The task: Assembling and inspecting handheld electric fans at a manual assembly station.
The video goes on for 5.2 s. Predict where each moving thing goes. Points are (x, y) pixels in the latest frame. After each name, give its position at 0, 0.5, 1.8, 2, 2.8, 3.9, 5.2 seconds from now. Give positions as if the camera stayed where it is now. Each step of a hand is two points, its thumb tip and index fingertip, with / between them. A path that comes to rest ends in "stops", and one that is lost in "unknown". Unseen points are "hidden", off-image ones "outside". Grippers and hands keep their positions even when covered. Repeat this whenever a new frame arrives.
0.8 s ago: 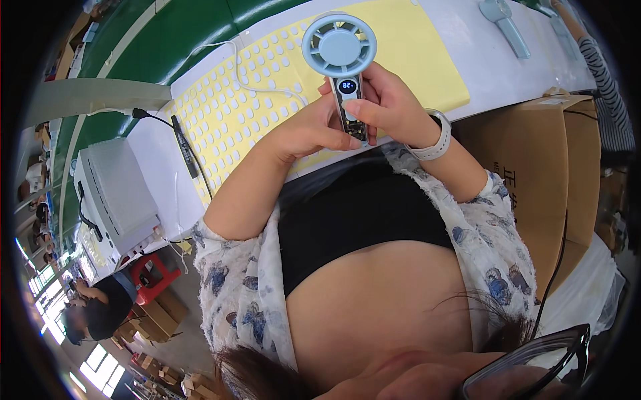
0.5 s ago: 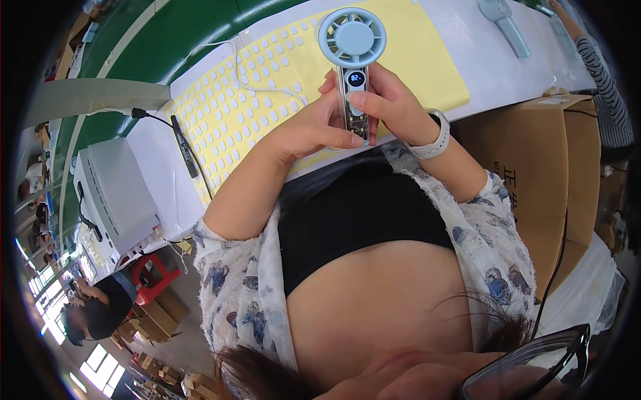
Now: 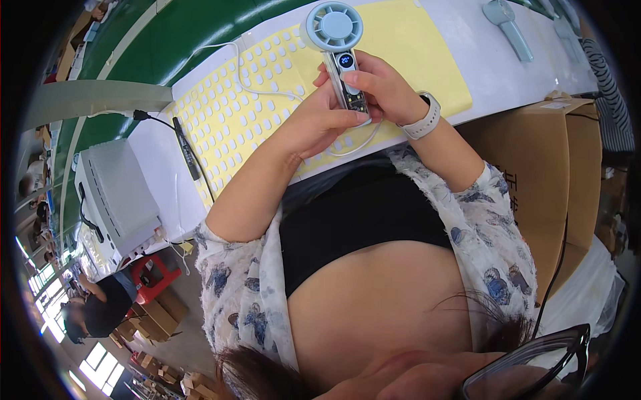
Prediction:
light blue handheld fan: (340, 54) (342, 65) (348, 56) (365, 59) (351, 57) (355, 62) (348, 67)
left hand: (367, 116)/(374, 90) (363, 120)/(369, 91) (375, 118)/(357, 82) (374, 116)/(353, 79) (358, 116)/(359, 94) (356, 124)/(362, 101) (359, 118)/(360, 94)
right hand: (347, 75)/(325, 72) (344, 88)/(324, 67) (379, 66)/(359, 30) (376, 69)/(366, 28) (356, 82)/(341, 40) (352, 91)/(346, 41) (344, 101)/(354, 31)

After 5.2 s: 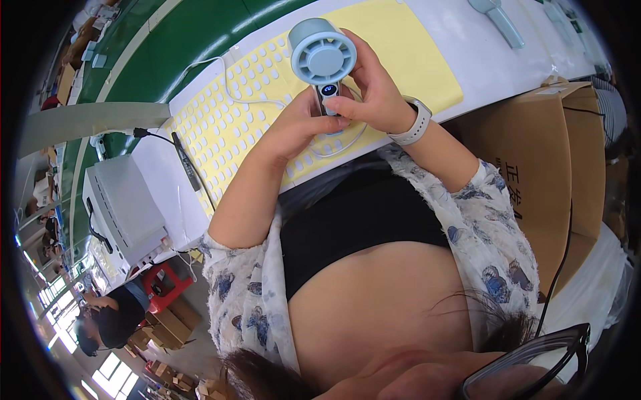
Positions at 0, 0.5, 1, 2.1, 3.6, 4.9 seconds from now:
light blue handheld fan: (324, 72) (326, 69) (325, 53) (446, 24) (468, 14) (468, 14)
left hand: (347, 122)/(348, 98) (345, 118)/(349, 97) (327, 92)/(343, 83) (360, 119)/(358, 94) (252, 263)/(285, 183) outside
right hand: (330, 105)/(335, 35) (328, 101)/(335, 32) (344, 58)/(327, 45) (447, 24)/outside (402, 53)/(402, 40) (388, 44)/(387, 33)

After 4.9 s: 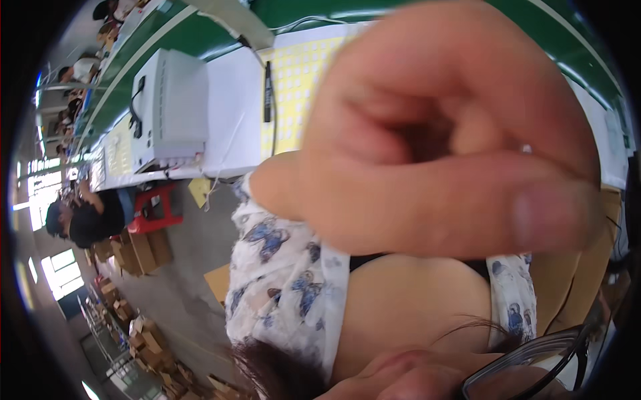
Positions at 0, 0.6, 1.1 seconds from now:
left hand: (193, 380)/(200, 257) (495, 398)/(393, 311) outside/(275, 382)

